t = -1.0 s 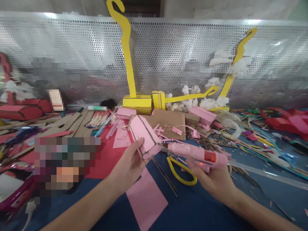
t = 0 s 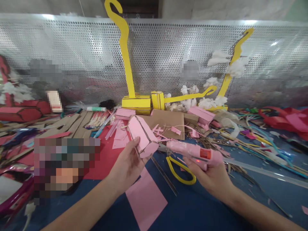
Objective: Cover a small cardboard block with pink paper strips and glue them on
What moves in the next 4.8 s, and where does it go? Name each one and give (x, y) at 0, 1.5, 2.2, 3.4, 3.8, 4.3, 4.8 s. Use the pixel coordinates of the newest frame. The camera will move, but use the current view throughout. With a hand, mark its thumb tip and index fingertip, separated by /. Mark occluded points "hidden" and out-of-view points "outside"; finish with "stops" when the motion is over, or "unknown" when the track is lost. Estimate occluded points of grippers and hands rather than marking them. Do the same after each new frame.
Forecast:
pink hot glue gun: (195, 153) (199, 156) (197, 157) (198, 159) (198, 159) (195, 157) (195, 155)
left hand: (141, 138)/(145, 133) (145, 142)/(147, 131) (142, 139)/(147, 133) (143, 140)/(146, 134) (144, 141)/(148, 137) (146, 140)/(148, 138) (148, 141)/(148, 133)
right hand: (185, 160)/(178, 156) (186, 163)/(176, 153) (185, 164)/(179, 166) (185, 165)/(183, 175) (184, 166)/(179, 170) (184, 166)/(180, 171) (184, 163)/(174, 158)

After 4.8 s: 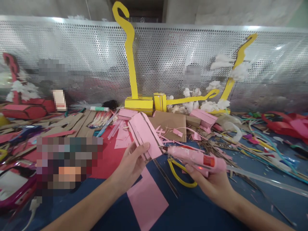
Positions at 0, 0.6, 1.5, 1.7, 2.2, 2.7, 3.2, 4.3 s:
pink paper-covered cardboard block: (145, 136) (151, 142) (160, 158) (158, 154) (159, 152) (158, 149) (156, 148) (153, 150)
pink hot glue gun: (197, 158) (197, 155) (208, 149) (211, 148) (215, 151) (213, 154) (206, 151) (202, 152)
left hand: (151, 142)/(151, 134) (155, 147)/(156, 140) (162, 163)/(160, 151) (164, 161)/(160, 150) (163, 161)/(160, 151) (163, 160)/(158, 145) (162, 157)/(158, 144) (149, 139)/(161, 145)
right hand: (186, 165)/(177, 160) (187, 162)/(177, 153) (196, 157)/(192, 156) (197, 156)/(194, 155) (199, 158)/(197, 162) (196, 162)/(194, 165) (193, 159)/(187, 154) (191, 161)/(185, 157)

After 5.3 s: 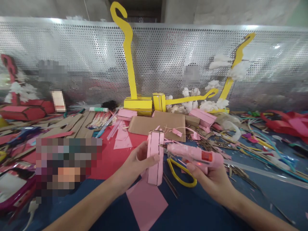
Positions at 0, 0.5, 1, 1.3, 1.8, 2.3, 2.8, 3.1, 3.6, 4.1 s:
left hand: (161, 155)/(161, 143) (162, 156)/(162, 146) (160, 154)/(157, 151) (162, 156)/(164, 150) (163, 155)/(159, 146) (162, 156)/(157, 142) (162, 159)/(155, 145) (160, 155)/(153, 138) (160, 154)/(150, 137) (155, 150)/(148, 135)
right hand: (186, 165)/(177, 151) (187, 161)/(181, 156) (188, 162)/(180, 156) (185, 163)/(174, 150) (187, 158)/(176, 150) (185, 161)/(176, 151) (186, 161)/(177, 151) (186, 163)/(177, 156) (184, 161)/(179, 159) (184, 160)/(178, 162)

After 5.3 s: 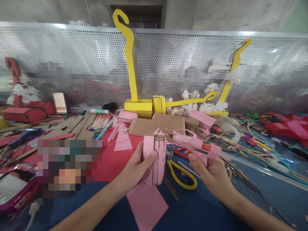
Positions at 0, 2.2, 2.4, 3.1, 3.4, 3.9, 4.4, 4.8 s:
pink paper-covered cardboard block: (154, 160) (151, 158) (151, 158) (143, 163) (143, 166) (142, 168) stops
pink hot glue gun: (196, 145) hidden (241, 151) stops
left hand: (155, 150)/(151, 137) (155, 146)/(152, 139) (154, 147)/(152, 139) (150, 153)/(148, 142) (151, 155)/(147, 146) (148, 158)/(145, 150) (150, 155)/(148, 148) (152, 156)/(150, 148)

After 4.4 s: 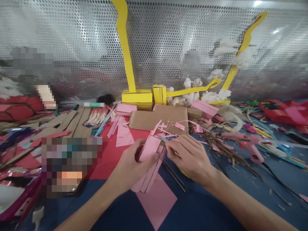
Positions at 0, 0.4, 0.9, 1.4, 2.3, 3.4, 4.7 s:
pink paper-covered cardboard block: (150, 164) (150, 165) (150, 164) (153, 168) (155, 166) stops
left hand: (157, 152)/(154, 144) (159, 153)/(156, 143) (158, 154)/(154, 142) (158, 153)/(157, 146) (161, 158)/(156, 143) (162, 159)/(159, 143) (163, 160)/(155, 142)
right hand: (171, 147)/(167, 150) (173, 143)/(172, 147) (171, 148)/(167, 147) (188, 134)/(187, 140) (173, 151)/(164, 140) (175, 153)/(165, 144) (175, 151)/(175, 149)

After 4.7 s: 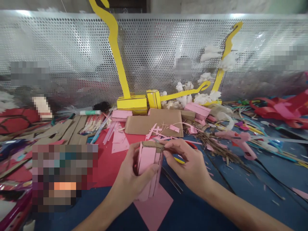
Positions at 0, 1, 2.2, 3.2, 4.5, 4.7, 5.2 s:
pink paper-covered cardboard block: (149, 169) (149, 171) (149, 161) stops
left hand: (155, 162)/(148, 145) (155, 164)/(150, 147) (155, 167)/(147, 147) (154, 167)/(147, 147) (154, 168)/(145, 146) (152, 166)/(143, 146) (150, 165)/(142, 146)
right hand: (167, 153)/(166, 150) (175, 143)/(174, 147) (168, 155)/(166, 158) (167, 154)/(167, 156) (170, 156)/(165, 156) (170, 156)/(164, 157) (169, 154)/(165, 156)

